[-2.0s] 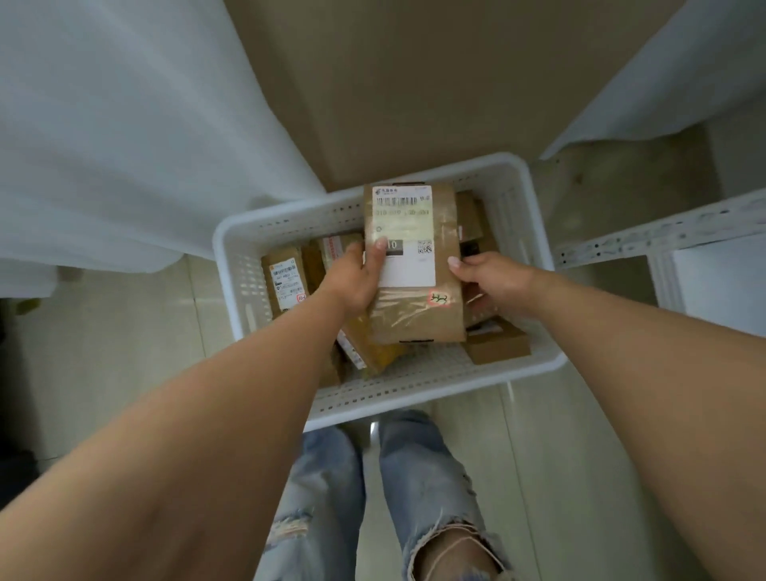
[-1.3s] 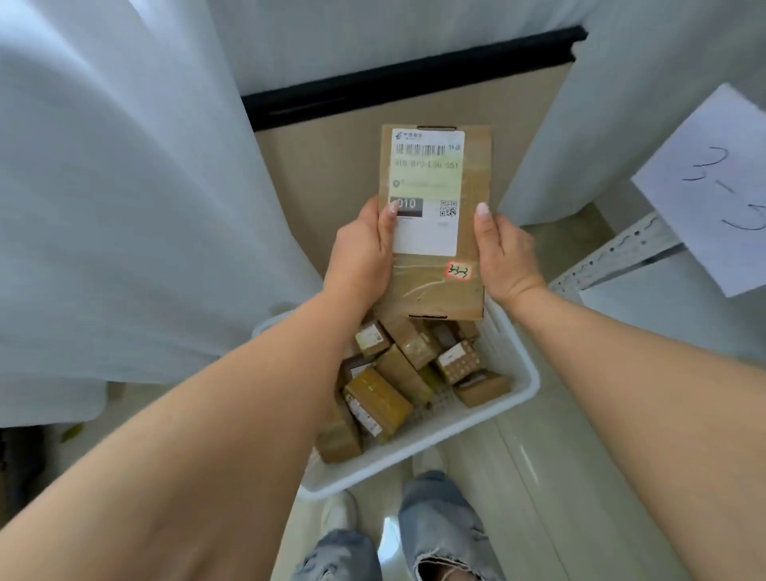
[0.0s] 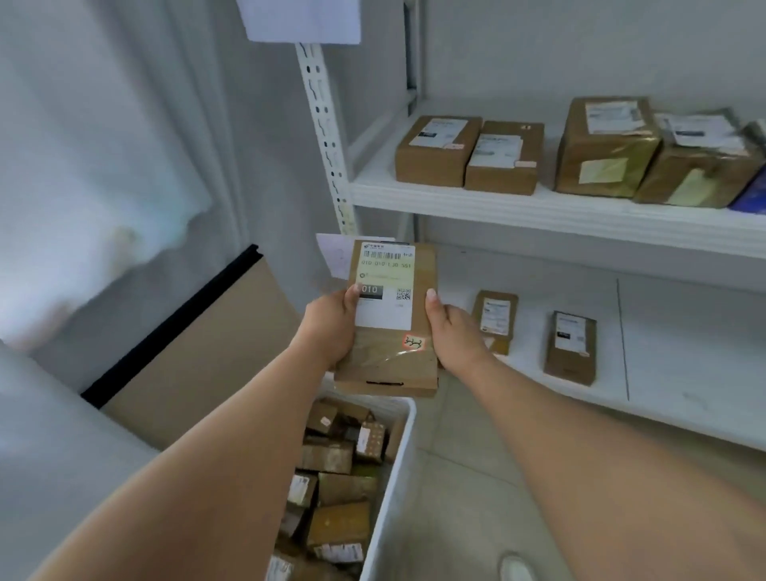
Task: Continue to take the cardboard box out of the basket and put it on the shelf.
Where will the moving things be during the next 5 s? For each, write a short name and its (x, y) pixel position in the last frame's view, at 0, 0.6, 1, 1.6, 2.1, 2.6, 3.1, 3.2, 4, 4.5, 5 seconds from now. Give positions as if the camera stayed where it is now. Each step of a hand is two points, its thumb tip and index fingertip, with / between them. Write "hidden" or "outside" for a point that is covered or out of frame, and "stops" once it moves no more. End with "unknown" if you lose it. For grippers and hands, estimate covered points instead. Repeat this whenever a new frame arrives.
flat cardboard box with green-white label: (390, 317) (541, 377) (610, 399) (571, 349) (550, 328) (557, 344) (544, 335) (543, 334) (527, 349) hidden hidden
cardboard box with white 010 label: (571, 347) (571, 347) (571, 347) (571, 347) (587, 348) (613, 356) (629, 357) (638, 360) (590, 389) hidden hidden
left hand: (357, 279)/(358, 305) (508, 345)/(491, 365) (570, 372)/(555, 394) (551, 337)/(540, 345) (533, 318)/(520, 324) (539, 338)/(530, 324) (553, 355)/(556, 337) (549, 355)/(553, 336) (427, 420)/(418, 411) (304, 501)/(294, 496) (308, 532)/(299, 529)
right hand: (427, 287)/(415, 323) (561, 362)/(547, 398) (624, 387)/(613, 425) (590, 344)/(583, 371) (575, 359)/(580, 349) (594, 365)/(607, 356) (602, 374)/(604, 353) (612, 377)/(614, 355) (450, 409)/(446, 392) (342, 468)/(341, 448) (334, 506)/(332, 490)

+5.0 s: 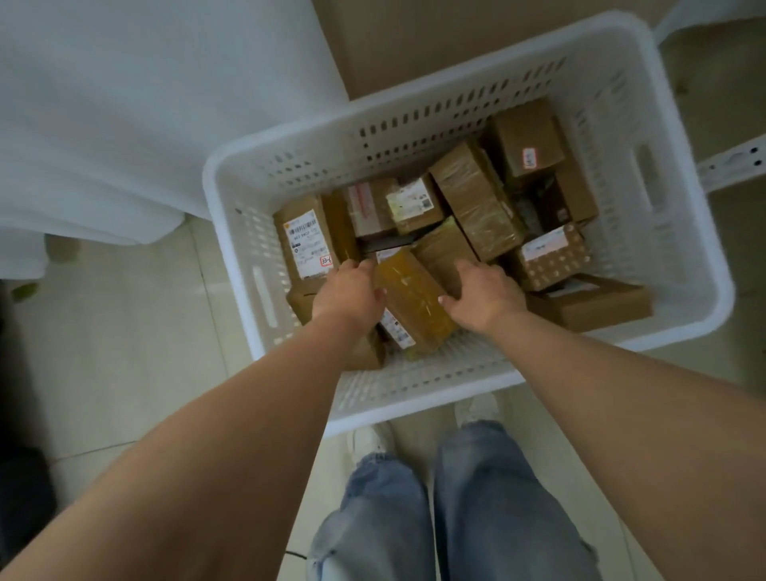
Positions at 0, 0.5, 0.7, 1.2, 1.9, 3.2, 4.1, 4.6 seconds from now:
yellow-taped box marked 3-3-7: (412, 301) (402, 294) (400, 296) (406, 304) (441, 296) (489, 144) outside hidden
left hand: (379, 282)/(372, 261) (370, 317)/(381, 293) (370, 317)/(382, 285) (350, 313)/(361, 290) (383, 325)/(410, 205) (388, 100)/(399, 151) outside unknown
right hand: (439, 294)/(455, 268) (399, 328)/(423, 281) (409, 328)/(441, 270) (408, 325)/(439, 291) (473, 322)/(441, 226) (535, 96)/(503, 131) outside unknown

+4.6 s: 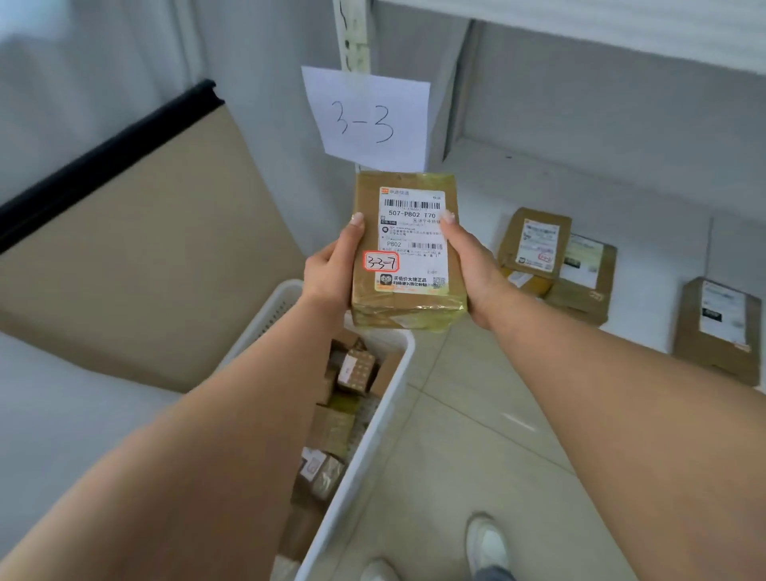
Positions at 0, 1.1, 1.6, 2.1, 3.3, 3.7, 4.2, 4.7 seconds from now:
yellow-taped box marked 3-3-7: (406, 249) outside outside outside outside hidden hidden hidden
left hand: (366, 220)/(378, 249) outside outside outside (668, 410)/(668, 407) (450, 461)/(459, 457) (186, 536)/(204, 528) (216, 460)/(227, 457)
right hand: (438, 212)/(421, 233) outside outside outside outside/(761, 419) (526, 420)/(533, 434) (268, 462)/(279, 466) (275, 422)/(282, 423)

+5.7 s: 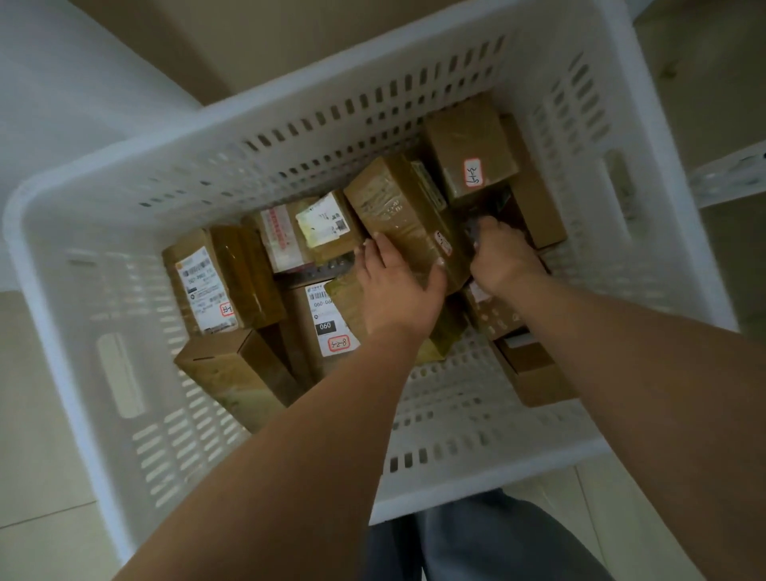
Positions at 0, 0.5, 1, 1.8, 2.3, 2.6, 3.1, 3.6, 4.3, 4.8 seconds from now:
long clear-taped box marked 3-3-9: (409, 220) (407, 218) (387, 234) (417, 259) (458, 187) (475, 205) hidden hidden hidden hidden
left hand: (433, 260)/(373, 231) (410, 243)/(366, 217) (361, 235)/(324, 224) (336, 226)/(357, 214) (291, 91)/(324, 164) (336, 112)/(342, 153) unknown
right hand: (476, 255)/(476, 226) (461, 255)/(452, 242) (461, 271)/(450, 266) (498, 48)/(473, 174) (615, 33)/(526, 176) (662, 79)/(548, 212) unknown

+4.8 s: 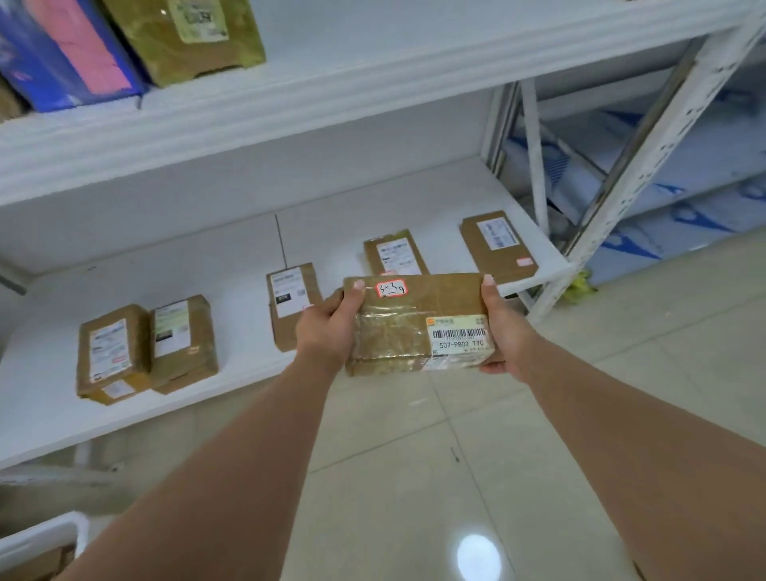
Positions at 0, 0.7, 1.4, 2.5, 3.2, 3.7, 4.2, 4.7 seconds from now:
long clear-taped box marked 3-3-9: (420, 322) (489, 267) (480, 225) (464, 242) (452, 244) (441, 249) hidden hidden
flat cardboard box with pink sticker: (498, 247) (498, 247) (498, 247) (505, 243) (523, 232) (515, 232) hidden hidden
left hand: (360, 281)/(369, 302) (416, 224)/(417, 248) (461, 217)/(445, 222) (465, 263)/(457, 241) (455, 268)/(442, 249) (369, 317)/(356, 314) (125, 518)/(117, 510) outside
right hand: (483, 275)/(458, 323) (530, 250)/(512, 276) (521, 239)/(509, 256) (524, 281)/(516, 260) (505, 275)/(501, 260) (414, 293)/(421, 299) (158, 474)/(180, 474) outside

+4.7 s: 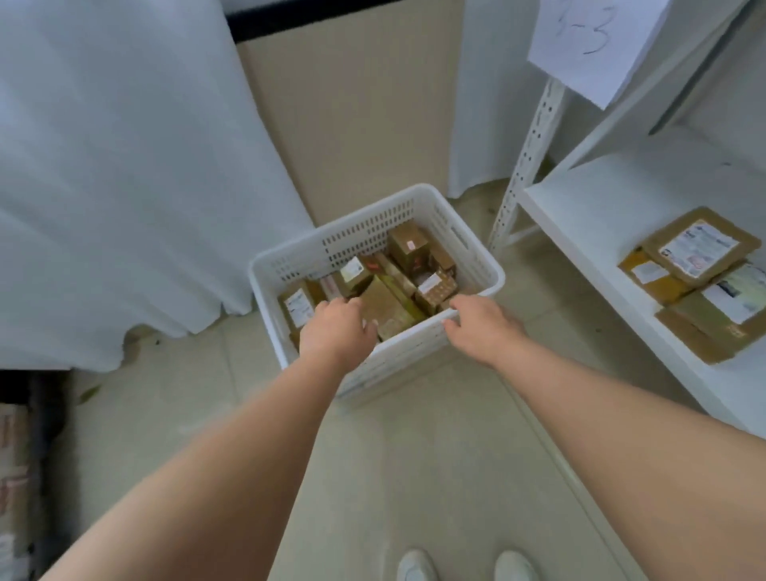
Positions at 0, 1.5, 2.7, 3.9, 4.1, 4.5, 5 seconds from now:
bulky box with yellow-green tape: (389, 307) (377, 296) (368, 254) (367, 251) (380, 231) (384, 192) outside
left hand: (371, 315)/(363, 308) (364, 296)/(352, 293) (321, 239)/(336, 253) (366, 251)/(381, 201) (357, 205)/(330, 182) (359, 182)/(375, 213) outside/(411, 10)
right hand: (442, 310)/(451, 309) (390, 294)/(402, 296) (414, 210)/(411, 225) (375, 265)/(381, 231) (390, 234)/(403, 230) (404, 194)/(394, 207) outside/(453, 13)

